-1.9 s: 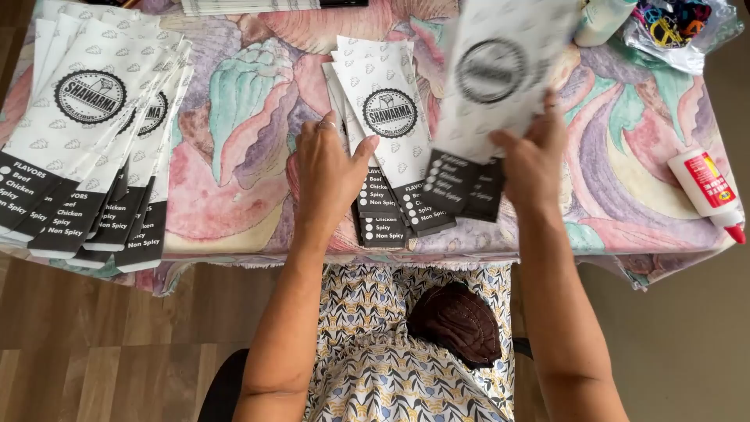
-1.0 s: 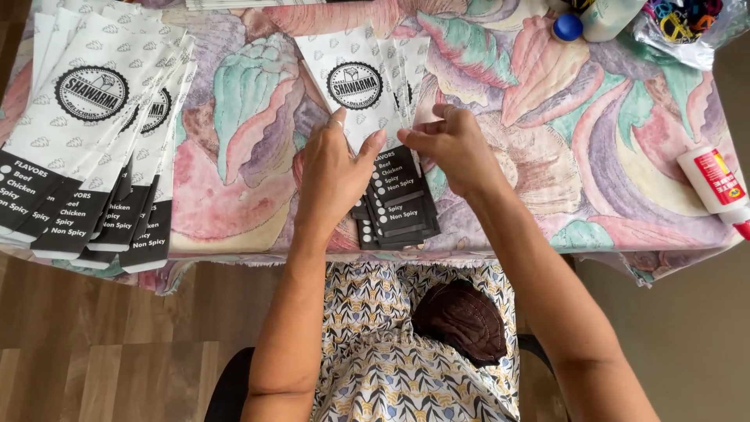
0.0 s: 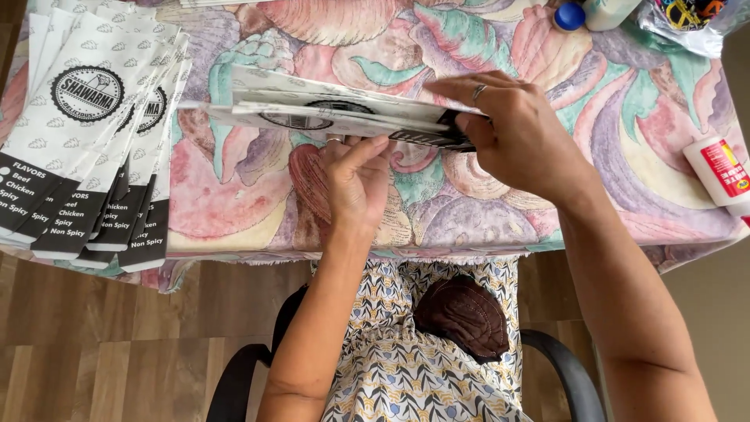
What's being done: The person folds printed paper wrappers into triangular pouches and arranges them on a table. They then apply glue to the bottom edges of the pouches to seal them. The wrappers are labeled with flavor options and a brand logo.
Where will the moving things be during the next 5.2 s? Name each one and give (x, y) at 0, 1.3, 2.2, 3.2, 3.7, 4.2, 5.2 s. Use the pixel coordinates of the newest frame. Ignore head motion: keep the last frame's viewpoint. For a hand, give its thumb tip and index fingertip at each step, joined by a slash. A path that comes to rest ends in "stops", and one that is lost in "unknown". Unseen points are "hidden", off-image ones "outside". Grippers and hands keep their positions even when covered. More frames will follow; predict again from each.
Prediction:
bundle of folded shawarma wrappers: (346, 115) (430, 161) (424, 158) (422, 164) (422, 168) stops
left hand: (383, 143)/(361, 156) (373, 175)/(337, 111) (381, 170)/(345, 110) (382, 171)/(350, 113) (382, 177)/(350, 117) stops
right hand: (470, 114)/(430, 87) (548, 137)/(577, 113) (568, 159)/(575, 150) (546, 173)/(552, 167) (552, 196)/(555, 191) (551, 186)/(552, 188) (518, 205)/(539, 194)

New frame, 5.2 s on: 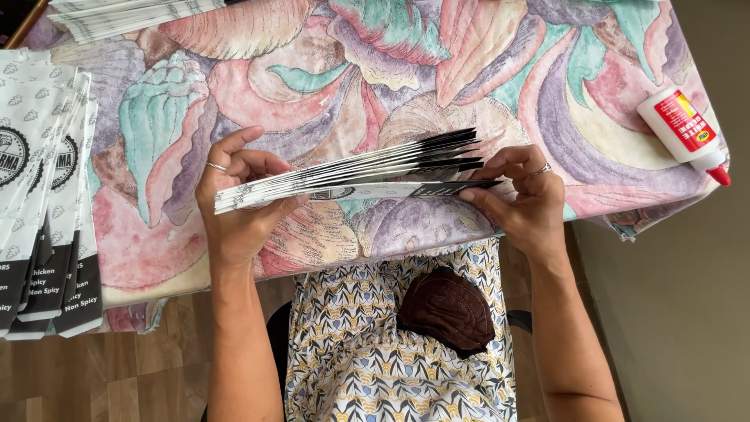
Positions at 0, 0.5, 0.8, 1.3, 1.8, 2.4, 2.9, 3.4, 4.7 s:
right hand: (465, 194)/(484, 180) (490, 175)/(503, 165) (481, 176)/(496, 165) (476, 178)/(485, 172) (471, 186)/(481, 185) (488, 151)/(488, 142) (485, 153)/(481, 146) (479, 140)/(482, 135) (487, 154)/(479, 135)

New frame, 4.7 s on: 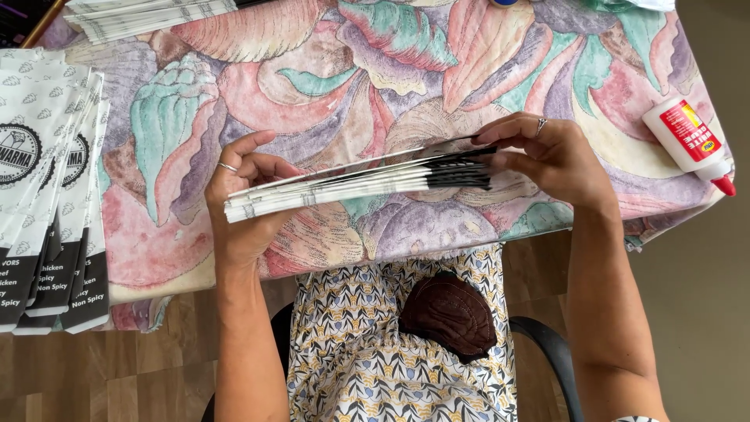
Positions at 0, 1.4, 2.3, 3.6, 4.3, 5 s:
left hand: (318, 196)/(274, 136) (317, 208)/(280, 156) stops
right hand: (492, 161)/(485, 142) (469, 192)/(475, 169) (481, 212)/(505, 134) (490, 179)/(492, 173) (488, 180)/(488, 160) (473, 182)/(479, 128)

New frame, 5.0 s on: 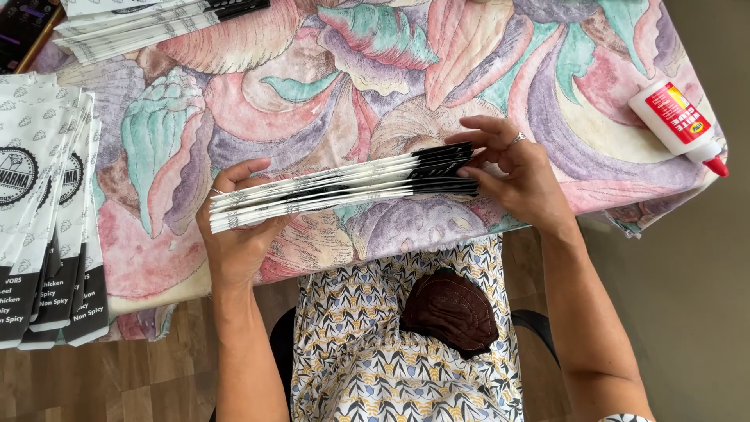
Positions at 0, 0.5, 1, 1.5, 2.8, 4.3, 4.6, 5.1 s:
bundle of folded shawarma wrappers: (343, 189) (346, 195) (346, 196) (349, 204) (368, 382) (372, 289) (364, 325) (390, 250)
left hand: (300, 206)/(265, 164) (302, 206)/(268, 162) (304, 210)/(269, 167) (300, 215)/(270, 180) (431, 342)/(425, 344) (377, 305)/(379, 273) (372, 285)/(372, 282) (310, 296)/(299, 248)
right hand: (459, 174)/(462, 120) (462, 179)/(449, 144) (450, 200)/(455, 169) (458, 209)/(469, 163) (435, 345)/(432, 317) (403, 275)/(389, 246) (401, 277)/(384, 257) (475, 203)/(485, 152)

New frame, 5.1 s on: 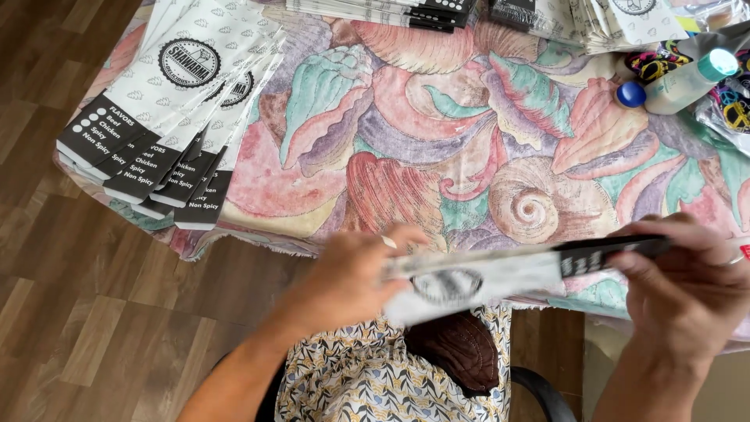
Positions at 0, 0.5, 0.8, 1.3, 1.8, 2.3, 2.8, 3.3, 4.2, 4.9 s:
bundle of folded shawarma wrappers: (510, 274) (442, 213) (440, 152) outside hidden hidden hidden hidden hidden hidden
small stack of shawarma wrappers: hidden hidden hidden (221, 102) (354, 133) (393, 151) (392, 159) (388, 151) stops
black and white shawarma wrapper: hidden hidden hidden hidden hidden hidden (515, 183) (549, 175) (542, 181) (607, 195)
black and white shawarma wrapper: hidden hidden hidden hidden (407, 138) (487, 155) (478, 162) (475, 158) stops
left hand: (409, 283)/(426, 238) (390, 213)/(377, 176) (263, 112)/(246, 97) (217, 119)/(183, 79) (386, 198)/(372, 134) (446, 223)/(436, 180) (457, 247)/(445, 219) (491, 256)/(497, 244) (511, 271)/(512, 271) (473, 267)/(474, 255)
right hand: (605, 268)/(636, 230) (514, 236)/(523, 212) (526, 168)/(542, 153) outside (401, 198)/(396, 171) (492, 210)/(485, 197) (504, 252)/(508, 224) (551, 260)/(549, 248) (539, 273)/(546, 274) (587, 283)/(587, 267)

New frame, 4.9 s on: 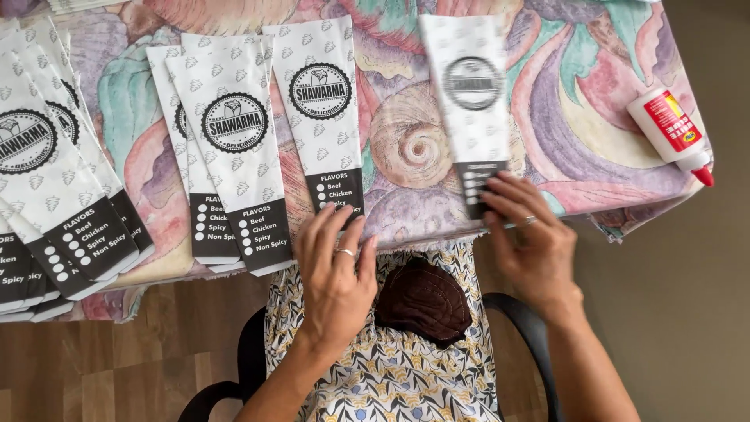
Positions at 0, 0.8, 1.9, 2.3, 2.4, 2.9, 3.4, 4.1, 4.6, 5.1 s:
small stack of shawarma wrappers: (229, 150) (229, 150) (229, 150) (229, 150) (229, 150) (229, 150) (229, 147) (288, 130) stops
black and white shawarma wrapper: (472, 113) (556, 98) (556, 98) (568, 98) (588, 94) (595, 96) (582, 96) stops
black and white shawarma wrapper: (322, 120) (389, 120) (392, 123) (488, 109) (518, 105) (539, 103) (529, 101) stops
black and white shawarma wrapper: hidden hidden hidden hidden hidden hidden (237, 146) (407, 114) (401, 118) (403, 119)
left hand: (371, 238)/(367, 225) (397, 246)/(394, 233) (384, 230)/(404, 208) (493, 211)/(507, 187) (517, 206)/(533, 185) (555, 200)/(561, 180) (274, 241)/(273, 181) (353, 219)/(367, 196) (417, 238)/(415, 232) (419, 223)/(413, 221)
right hand: (487, 212)/(480, 196) (407, 235)/(406, 225) (452, 212)/(442, 206) (577, 191)/(584, 179) (593, 188)/(598, 175) (614, 190)/(615, 178) (522, 201)/(524, 189) (411, 238)/(418, 216) (427, 229)/(427, 226) (428, 219)/(438, 219)

